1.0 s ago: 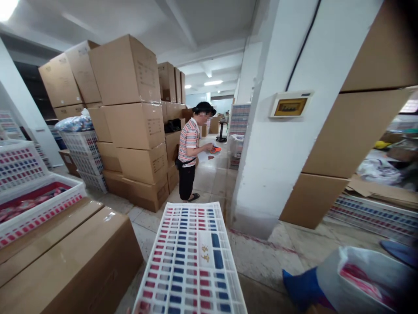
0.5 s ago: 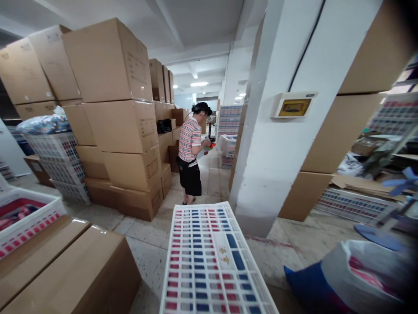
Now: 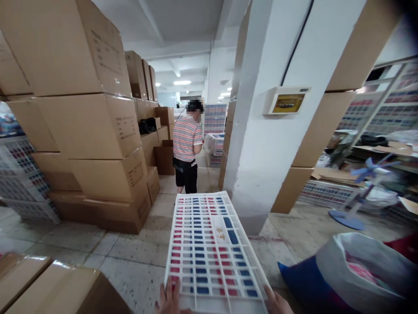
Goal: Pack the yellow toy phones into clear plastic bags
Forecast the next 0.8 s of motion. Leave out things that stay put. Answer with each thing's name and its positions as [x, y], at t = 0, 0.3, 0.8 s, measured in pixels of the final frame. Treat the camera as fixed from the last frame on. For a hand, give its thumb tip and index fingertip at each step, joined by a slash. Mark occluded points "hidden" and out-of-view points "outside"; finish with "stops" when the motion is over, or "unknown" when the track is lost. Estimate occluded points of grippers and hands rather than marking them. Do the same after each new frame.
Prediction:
white plastic crate with red and blue slots: [209, 244] [206, 227] [201, 201]
left hand: [184, 310]/[179, 278] [182, 279]/[178, 257] [183, 232]/[180, 219]
right hand: [264, 283]/[263, 297] [253, 261]/[251, 270] [235, 223]/[235, 232]

